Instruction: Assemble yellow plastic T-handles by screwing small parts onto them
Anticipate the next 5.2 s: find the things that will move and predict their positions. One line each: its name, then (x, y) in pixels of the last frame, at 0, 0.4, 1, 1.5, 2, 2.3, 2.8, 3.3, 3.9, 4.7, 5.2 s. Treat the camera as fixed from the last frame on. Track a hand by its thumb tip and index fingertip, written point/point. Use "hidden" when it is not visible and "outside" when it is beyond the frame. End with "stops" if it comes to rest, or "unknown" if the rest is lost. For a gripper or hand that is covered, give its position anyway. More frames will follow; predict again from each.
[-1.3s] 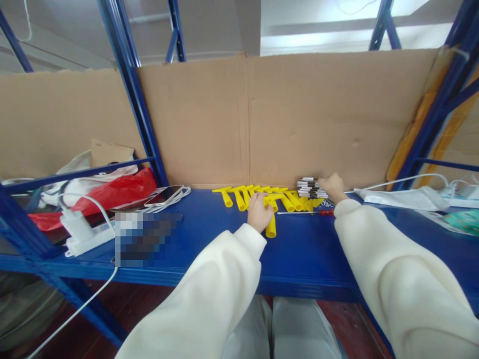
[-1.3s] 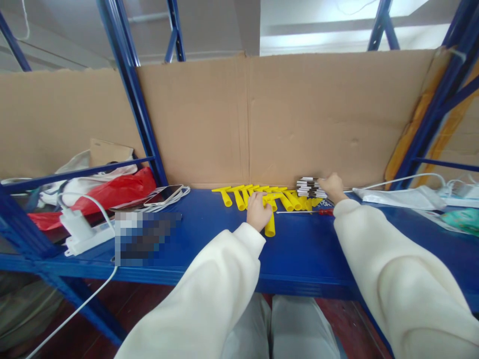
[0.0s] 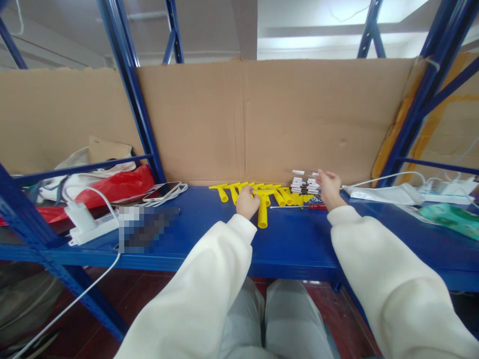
yellow T-handle scraper: (263, 208) (262, 211) (237, 189) (244, 191) (250, 192) (268, 199) (277, 202) (284, 205) (287, 208) (288, 212) (291, 210)
black and white card sleeve: (308, 174) (282, 182) (276, 184) (268, 190) (266, 189) (265, 191) (268, 186) (268, 187) (266, 195) (264, 194) (271, 184)
left hand: (254, 195)/(256, 190) (269, 205)/(262, 207) (240, 182)/(242, 186) (245, 177)/(246, 186) (252, 178)/(254, 184) (253, 185)/(252, 185) (261, 187)/(262, 187) (251, 177)/(260, 186) (261, 194)/(260, 189) (255, 192)/(253, 186) (255, 180)/(251, 186)
right hand: (314, 170)/(324, 171) (290, 184)/(298, 179) (286, 187)/(292, 182) (280, 191)/(285, 185) (277, 195)/(281, 188) (277, 195)/(280, 189) (277, 193)/(281, 187) (277, 193)/(282, 188) (275, 195)/(281, 189) (271, 211)/(263, 204) (275, 201)/(265, 194)

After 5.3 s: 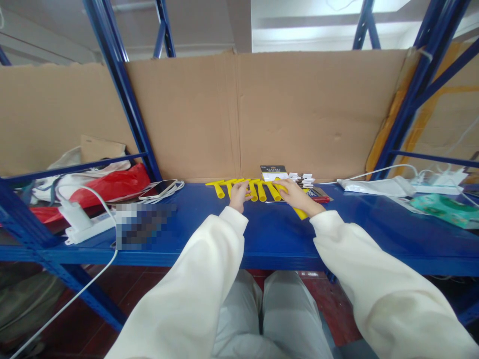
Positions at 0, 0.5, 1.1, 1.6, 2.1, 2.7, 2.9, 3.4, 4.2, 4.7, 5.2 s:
yellow T-handle scraper: (290, 201) (377, 172) hidden hidden hidden (401, 202) stops
black and white card sleeve: (274, 174) (361, 152) (389, 183) (395, 184) stops
yellow T-handle scraper: hidden (290, 188) (290, 188) (290, 188) (290, 188) (290, 188) (290, 188) (290, 188) (281, 190) stops
left hand: (250, 179)/(246, 183) (251, 182)/(249, 183) (260, 192)/(260, 189) (264, 192)/(263, 190) (264, 193)/(264, 190) (266, 194)/(267, 193) (265, 193)/(265, 194) (258, 194)/(261, 193) stops
right hand: (278, 190)/(267, 183) (364, 168)/(356, 162) (386, 194)/(379, 191) (382, 195)/(372, 198) (385, 192)/(371, 195) (364, 183)/(356, 181) (340, 171)/(334, 167) (285, 190)/(279, 187) (278, 194)/(281, 193) (277, 195)/(279, 190) (276, 194)/(276, 187)

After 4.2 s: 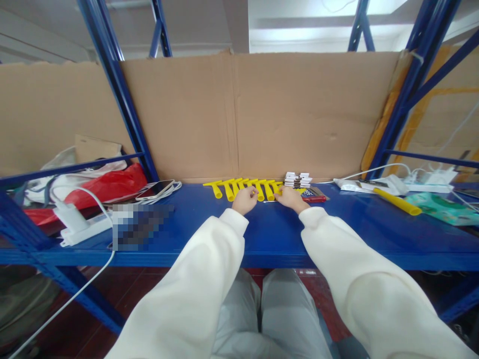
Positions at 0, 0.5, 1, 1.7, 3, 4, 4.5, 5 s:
yellow T-handle scraper: (278, 189) (276, 190) (275, 188) (277, 181) (251, 188) (254, 185) (257, 193) (257, 195)
red-handled screwdriver: (304, 200) (304, 200) (304, 200) (304, 200) (304, 200) (303, 200) (313, 202) (322, 203)
left hand: (254, 195)/(260, 196) (255, 195)/(260, 196) (255, 196)/(260, 196) (258, 198)/(262, 196) (260, 182)/(256, 181) (256, 190)/(253, 179) (257, 197)/(261, 184) (258, 198)/(262, 187)
right hand: (275, 194)/(278, 193) (275, 195)/(277, 190) (273, 193)/(274, 187) (277, 183)/(275, 179) (253, 197)/(251, 196) (302, 196)/(298, 198) (311, 200)/(309, 201) unknown

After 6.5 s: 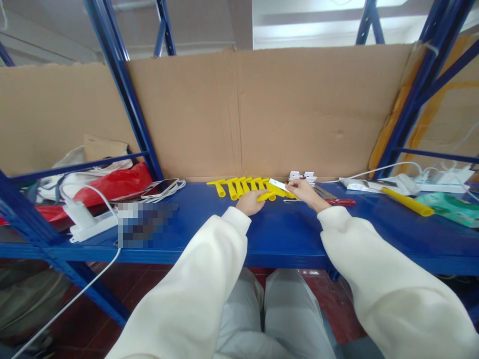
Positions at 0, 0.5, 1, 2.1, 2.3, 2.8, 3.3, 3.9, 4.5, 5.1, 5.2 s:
metal scraper blade: (278, 184) (279, 186) (279, 189) (279, 187) (278, 188) (277, 189) (275, 193) (276, 194) (288, 202) (290, 196) (291, 196)
right hand: (285, 186)/(287, 189) (278, 189)/(287, 190) (280, 193)/(285, 195) (278, 193)/(285, 196) (277, 194)/(284, 196) (271, 197)/(281, 198) (269, 201)/(278, 202) (268, 200)/(280, 201) (274, 190)/(282, 193) (275, 181)/(284, 187) (276, 181)/(286, 187)

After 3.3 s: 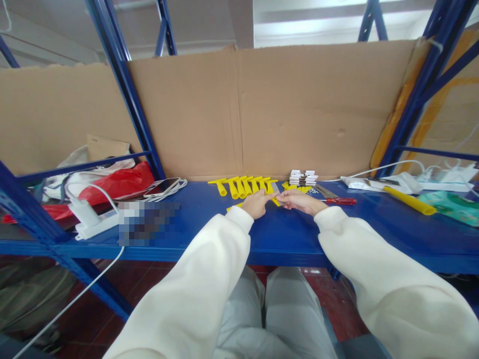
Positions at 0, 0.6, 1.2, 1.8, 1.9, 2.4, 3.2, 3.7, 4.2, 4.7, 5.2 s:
metal scraper blade: (276, 191) (277, 192) (289, 200) (291, 195) (292, 195) (291, 196) (284, 192) stops
left hand: (263, 202)/(276, 193) (263, 203)/(275, 193) (271, 205)/(288, 194) (275, 199)/(289, 192) (276, 199)/(290, 192) (276, 199)/(288, 194) (273, 198)/(282, 190) (272, 201)/(283, 193) (272, 201)/(283, 193) (273, 201)/(283, 193) (273, 201)/(282, 188)
right hand: (270, 200)/(279, 201) (269, 198)/(281, 199) (275, 189)/(283, 191) (276, 180)/(285, 185) (277, 180)/(287, 186) (276, 184)/(286, 188) (304, 186)/(300, 188) (294, 194)/(300, 191) (299, 191)/(303, 190) (306, 176)/(304, 178) (293, 185)/(288, 187)

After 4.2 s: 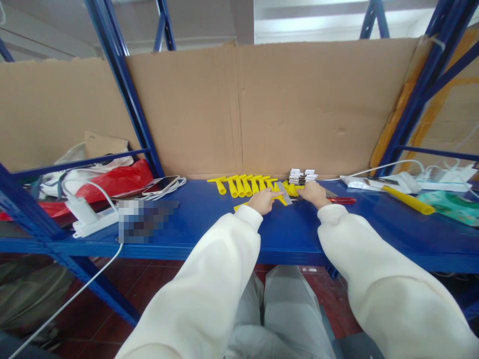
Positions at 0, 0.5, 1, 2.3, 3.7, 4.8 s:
small yellow clamp plate: (302, 187) (305, 180) (297, 190) (290, 204) (295, 200) (292, 199)
right hand: (299, 190)/(303, 189) (305, 175)/(303, 177) (292, 184)/(288, 186) (292, 197)/(295, 199) (279, 195)/(285, 196) (273, 191)/(287, 199)

